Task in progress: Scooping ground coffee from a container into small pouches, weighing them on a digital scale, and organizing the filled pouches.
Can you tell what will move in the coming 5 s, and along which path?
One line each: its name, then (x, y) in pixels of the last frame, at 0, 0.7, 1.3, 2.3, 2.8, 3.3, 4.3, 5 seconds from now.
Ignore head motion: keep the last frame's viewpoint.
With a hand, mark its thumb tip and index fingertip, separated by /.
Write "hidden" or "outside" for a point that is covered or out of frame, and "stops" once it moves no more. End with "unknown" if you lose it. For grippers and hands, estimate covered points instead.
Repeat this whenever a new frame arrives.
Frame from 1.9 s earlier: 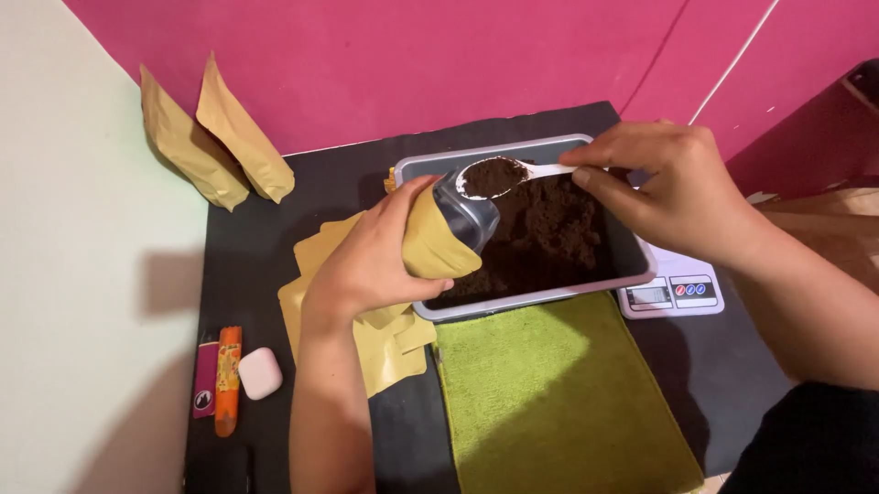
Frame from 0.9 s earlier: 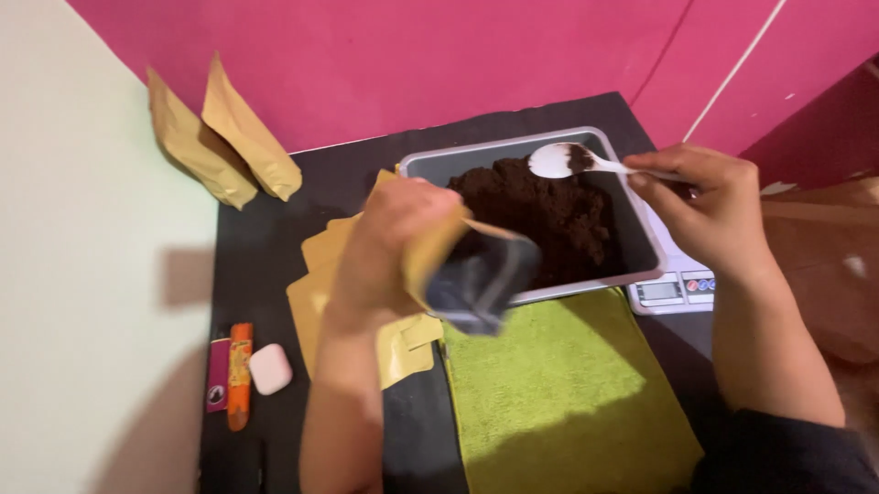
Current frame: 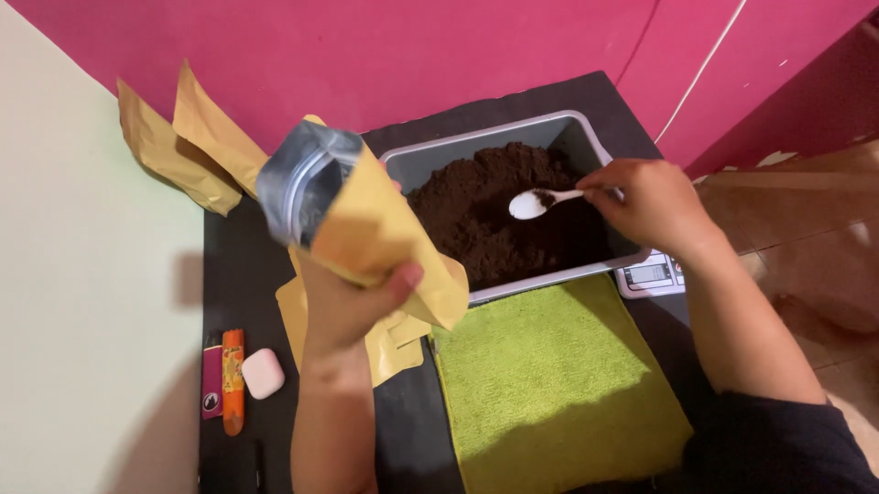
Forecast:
open kraft pouch with foil lining: (360, 226) (362, 227) (436, 212) (440, 211) (524, 232) (771, 147) (701, 120) (682, 137)
white plastic spoon: (554, 198) (529, 225) (606, 54) (516, 211) stops
left hand: (418, 265)/(370, 179) (432, 266)/(360, 173) (490, 237)/(402, 155) (494, 238)/(402, 150) (558, 331)/(446, 161) (223, 317)/(262, 320) (120, 404)/(183, 397) (121, 423)/(193, 410)
right hand: (589, 191)/(580, 187) (564, 214)/(548, 214) outside/(669, 3) (548, 157)/(557, 151) (581, 265)/(595, 249) (835, 96)/(847, 89) (621, 193)/(625, 186) (726, 129)/(748, 98)

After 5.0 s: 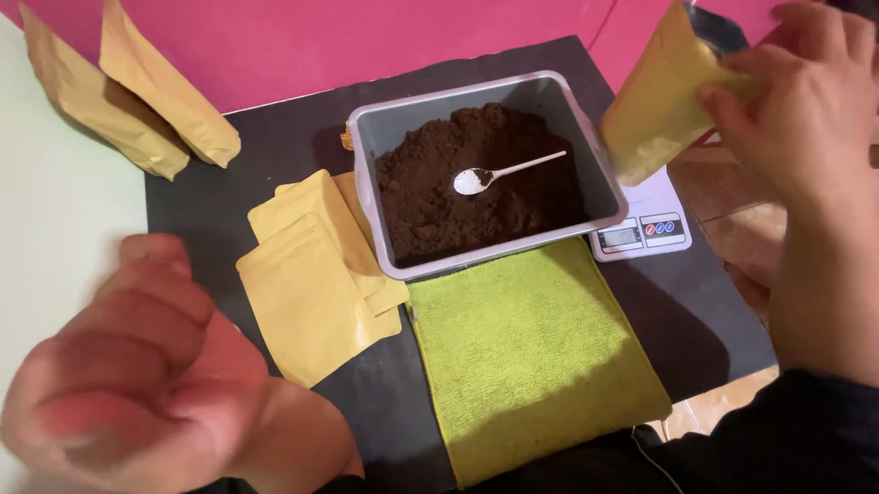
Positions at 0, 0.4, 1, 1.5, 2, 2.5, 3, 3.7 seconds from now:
open kraft pouch with foil lining: (665, 99) (699, 79) (436, 112) (346, 152) (330, 154) (346, 140) (349, 145) (368, 176)
white plastic spoon: (503, 172) (503, 172) (503, 172) (493, 176) (499, 94) (488, 124) (495, 130) (516, 125)
left hand: (63, 406)/(155, 390) (175, 371)/(212, 357) (428, 223)/(337, 90) (322, 239)/(284, 127) (306, 244)/(270, 143) (346, 234)/(284, 121) (350, 234)/(294, 124) (349, 255)/(327, 157)
right hand: (709, 90)/(732, 58) outside/(679, 59) (493, 48)/(509, 34) (521, 175)/(528, 170) (553, 89)/(523, 84) (513, 115)/(498, 121) (519, 122)/(505, 127) (545, 109)/(531, 111)

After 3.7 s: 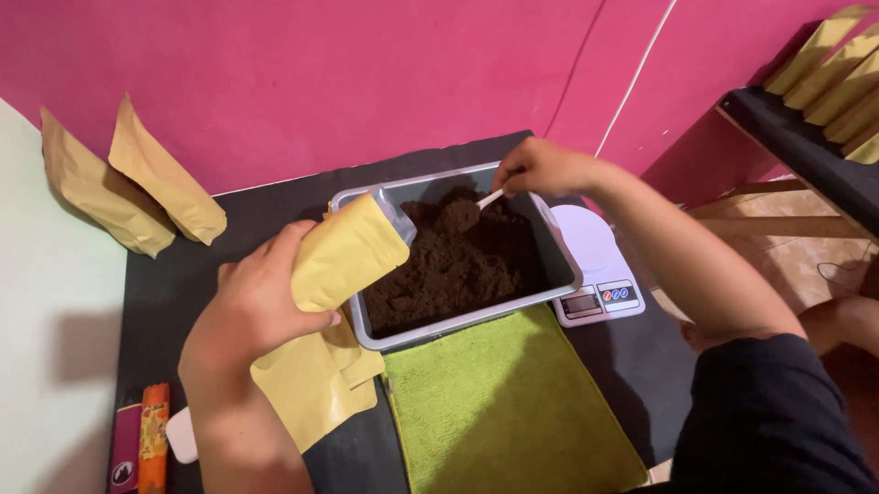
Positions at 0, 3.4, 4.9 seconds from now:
open kraft pouch with foil lining: (352, 250) hidden (649, 213)
white plastic spoon: (483, 203) (465, 233) (465, 233)

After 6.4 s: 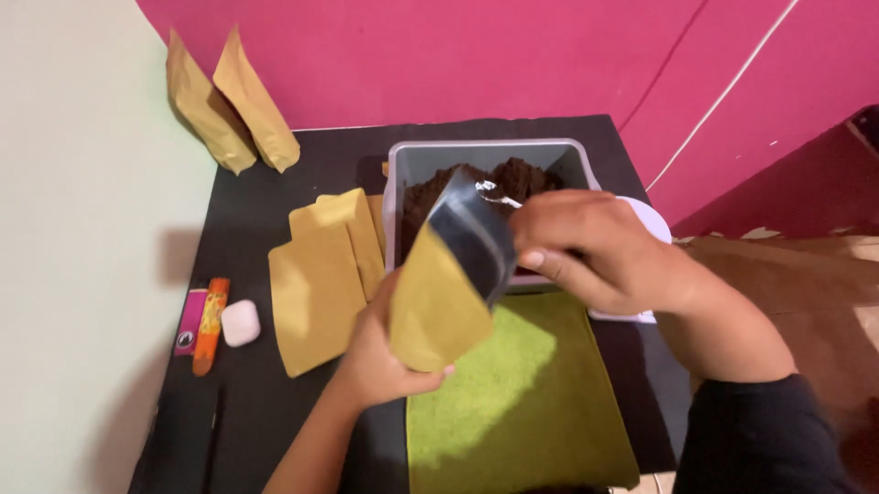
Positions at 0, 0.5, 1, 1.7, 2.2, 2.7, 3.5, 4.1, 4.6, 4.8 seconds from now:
open kraft pouch with foil lining: (446, 281) (382, 290) (362, 270) (366, 270) (387, 277) (387, 280) (336, 269) (674, 327) (691, 189) (682, 177)
white plastic spoon: (503, 199) (510, 200) (508, 163) (488, 205) (531, 173) (444, 210) (506, 207) stops
left hand: (442, 371)/(409, 257) (362, 306)/(322, 262) (356, 296)/(305, 256) (355, 295)/(311, 256) (370, 328)/(335, 265) (370, 333)/(343, 270) (380, 320)/(327, 281) (467, 418)/(473, 315) (481, 420)/(487, 329) (482, 412)/(488, 330)
right hand: (519, 253)/(507, 264) (532, 211)/(527, 197) (550, 151)/(526, 151) (499, 188)/(487, 191) (547, 143)/(531, 150) (481, 167)/(446, 181) (521, 177)/(506, 145) (744, 253)/(736, 248) (747, 173)/(739, 170) (762, 165)/(752, 146)

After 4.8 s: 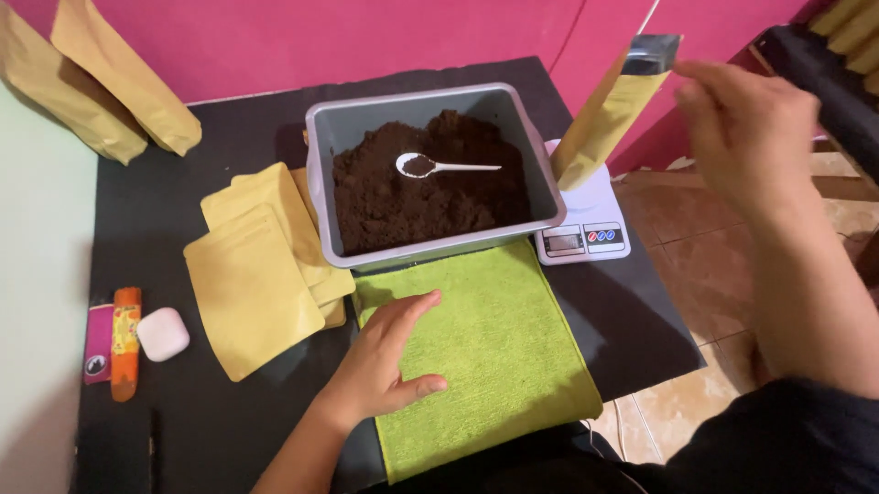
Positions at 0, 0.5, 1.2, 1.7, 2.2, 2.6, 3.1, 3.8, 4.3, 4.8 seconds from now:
open kraft pouch with foil lining: (610, 117) (610, 117) (610, 117) (610, 117) (610, 117) (610, 117) (610, 117) (610, 112) (503, 221) (395, 331)
left hand: (444, 383)/(439, 298) (448, 359)/(431, 357) (449, 353)/(430, 282) (457, 346)/(433, 282) (453, 344)/(431, 282) (446, 342)/(430, 280) (447, 334)/(429, 276) (441, 330)/(428, 334) (428, 385)/(398, 287) (404, 358)/(374, 299)
right hand: (688, 86)/(677, 68) (453, 376)/(483, 369) (453, 377)/(482, 373) (456, 370)/(480, 371) (470, 320)/(498, 318) (483, 304)/(517, 304) (478, 310)/(515, 304) (654, 108)/(649, 81) unknown

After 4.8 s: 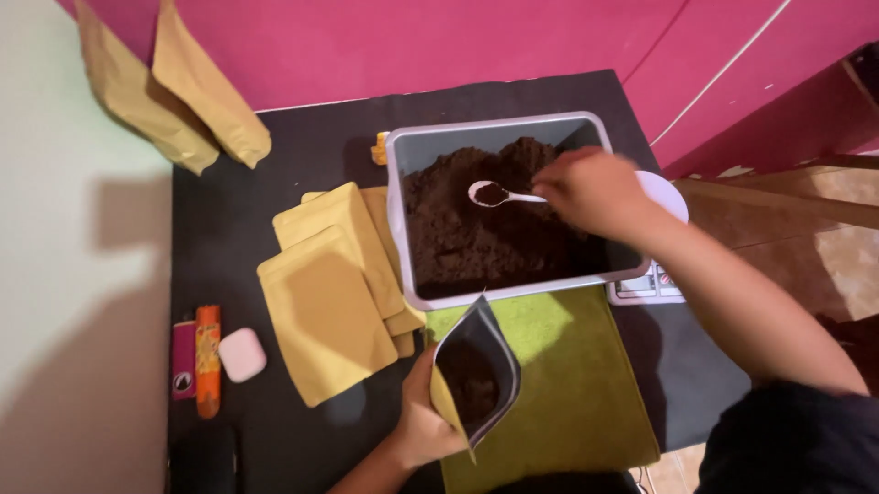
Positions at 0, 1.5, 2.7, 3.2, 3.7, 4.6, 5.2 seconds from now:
open kraft pouch with foil lining: (474, 375) (472, 362) (515, 357) (524, 361) (531, 368) (496, 368) (505, 362)
white plastic spoon: (516, 196) (629, 226) (703, 232) (690, 228) (672, 237) (634, 268) (697, 291)
left hand: (495, 417)/(461, 349) (506, 413)/(466, 345) (501, 408)/(463, 339) (501, 414)/(468, 339) (508, 415)/(476, 341) (510, 402)/(472, 337) (514, 407)/(474, 341)
right hand: (539, 195)/(537, 188) (684, 277)/(660, 248) (693, 294)/(698, 266) (680, 283)/(675, 269) (673, 283)/(670, 289) (667, 318)/(654, 330) (694, 354)/(678, 375)

